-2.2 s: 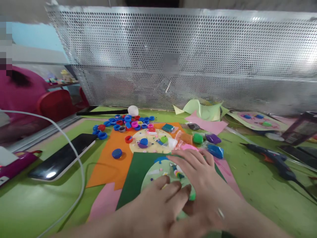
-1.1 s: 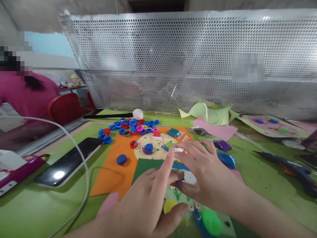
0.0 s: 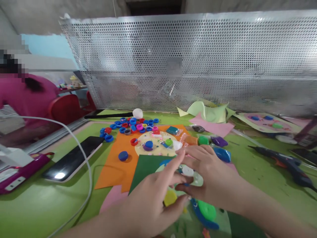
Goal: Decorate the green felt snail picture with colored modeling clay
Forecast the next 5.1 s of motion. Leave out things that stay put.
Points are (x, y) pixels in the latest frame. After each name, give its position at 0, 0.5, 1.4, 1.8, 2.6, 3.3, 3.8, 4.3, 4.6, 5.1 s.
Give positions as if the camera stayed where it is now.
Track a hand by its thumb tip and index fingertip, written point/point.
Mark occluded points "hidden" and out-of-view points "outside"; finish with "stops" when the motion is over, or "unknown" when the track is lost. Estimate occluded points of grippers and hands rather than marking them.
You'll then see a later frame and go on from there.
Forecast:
small blue clay strip: (187, 184) (187, 182) (192, 188) (191, 189) (189, 190) (191, 188) (191, 188) (189, 186) (191, 183) (188, 176)
left hand: (184, 198)/(185, 151) (189, 186)/(179, 156) (191, 190)/(184, 160) (193, 193)/(186, 163) (189, 187)/(183, 163) (191, 190)/(185, 165) (191, 185)/(186, 167) (190, 181)/(185, 165) (187, 175)/(182, 162) (172, 185)/(182, 158)
right hand: (186, 182)/(178, 172) (189, 190)/(182, 170) (195, 186)/(191, 187) (196, 187)/(191, 187) (197, 181)/(190, 184) (192, 198)/(188, 183) (192, 193)/(188, 184) (195, 186)/(190, 182) (200, 178)/(194, 181) (198, 174)/(192, 176)

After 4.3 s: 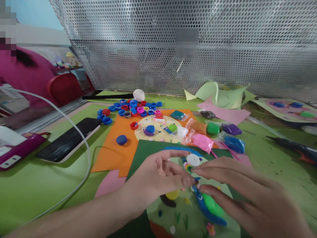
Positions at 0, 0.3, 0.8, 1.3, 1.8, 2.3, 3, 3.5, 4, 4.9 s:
small blue clay strip: (197, 182) (200, 179) (194, 168) (192, 169) (192, 169) hidden hidden hidden hidden hidden
left hand: (198, 177)/(191, 155) (195, 170)/(188, 152) (174, 176)/(187, 147) (177, 180)/(189, 148) (176, 179)/(189, 150) (178, 179)/(191, 150) (177, 177)/(191, 149) (177, 176)/(192, 149) (176, 173)/(194, 147) (178, 174)/(200, 155)
right hand: (205, 183)/(199, 178) (213, 175)/(204, 177) (206, 166)/(198, 167) (206, 172)/(196, 171) (204, 171)/(195, 171) (204, 171)/(196, 172) (205, 172)/(196, 172) (205, 176)/(197, 174) (216, 175)/(196, 165) (213, 175)/(197, 167)

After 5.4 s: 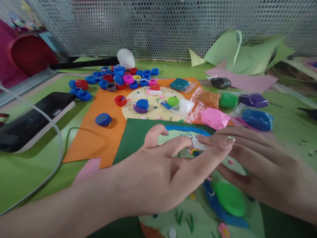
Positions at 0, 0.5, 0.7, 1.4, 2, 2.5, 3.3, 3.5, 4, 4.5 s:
left hand: (178, 165)/(223, 146) (176, 168)/(210, 154) (176, 169)/(205, 156) (173, 169)/(206, 153) (166, 165)/(204, 150) (166, 163)/(200, 141) (164, 158)/(193, 136) (167, 167)/(202, 146) (171, 160)/(199, 146) (212, 185)/(195, 181)
right hand: (220, 162)/(208, 150) (205, 156)/(194, 137) (206, 156)/(194, 138) (201, 154)/(192, 138) (199, 151)/(193, 131) (205, 147)/(197, 130) (223, 133)/(209, 120) (249, 113)/(240, 99) (255, 107)/(242, 102) (264, 200)/(226, 193)

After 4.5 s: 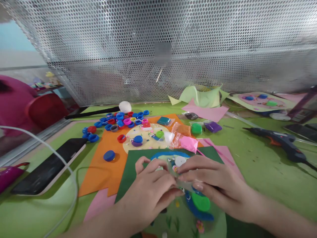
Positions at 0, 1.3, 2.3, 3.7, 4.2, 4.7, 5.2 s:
plastic bag of blue clay: hidden (197, 202) (200, 213) (214, 145) (213, 145) (212, 146) (210, 147)
plastic bag of white clay: (169, 138) (169, 138) (169, 138) (169, 138) (169, 138) (168, 139) (148, 145)
left hand: (181, 187)/(174, 189) (177, 186)/(176, 199) (183, 194)/(179, 211) (153, 153)/(154, 164) (152, 153)/(152, 163) (152, 155)/(153, 163) (156, 155)/(161, 164)
right hand: (195, 184)/(178, 183) (196, 192)/(185, 193) (187, 199)/(191, 204) (206, 131)/(207, 134) (175, 125)/(177, 121) (165, 146)/(164, 135) (164, 152)/(150, 145)

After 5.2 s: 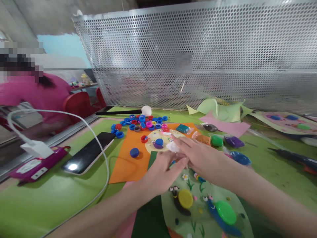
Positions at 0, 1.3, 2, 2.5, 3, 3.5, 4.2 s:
plastic bag of white clay: (174, 147) (175, 148) (196, 152) (193, 154) (190, 156) (199, 145) (197, 146)
left hand: (184, 157)/(187, 167) (180, 152)/(180, 164) (176, 155)/(171, 165) (182, 156)/(157, 121) (180, 154)/(152, 122) (177, 143)/(166, 124) (176, 145)/(176, 146)
right hand: (189, 156)/(175, 148) (192, 158)/(181, 155) (196, 159)/(188, 148) (191, 162)/(191, 154) (188, 167)/(191, 160) (196, 153)/(193, 141) (193, 154)/(194, 144)

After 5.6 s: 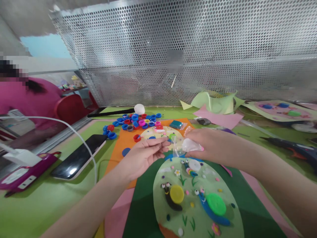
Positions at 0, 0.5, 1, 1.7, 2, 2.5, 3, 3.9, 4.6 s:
plastic bag of white clay: (190, 145) (186, 146) (180, 154) (183, 140) (182, 138) (191, 168) (190, 172) (191, 176) (187, 179)
left hand: (163, 145)/(168, 139) (168, 148)/(171, 150) (166, 154)/(171, 158) (152, 134)/(153, 139) (160, 135)/(160, 149) (173, 159)/(159, 173) (172, 163)/(158, 178) (171, 166)/(163, 179) (168, 157)/(161, 174)
right hand: (188, 152)/(190, 148) (185, 155)/(193, 152) (178, 162)/(182, 158) (177, 152)/(182, 144) (176, 135)/(185, 143) (179, 144)/(187, 155) (175, 150)/(177, 158) (178, 156)/(185, 167) (173, 163)/(174, 169)

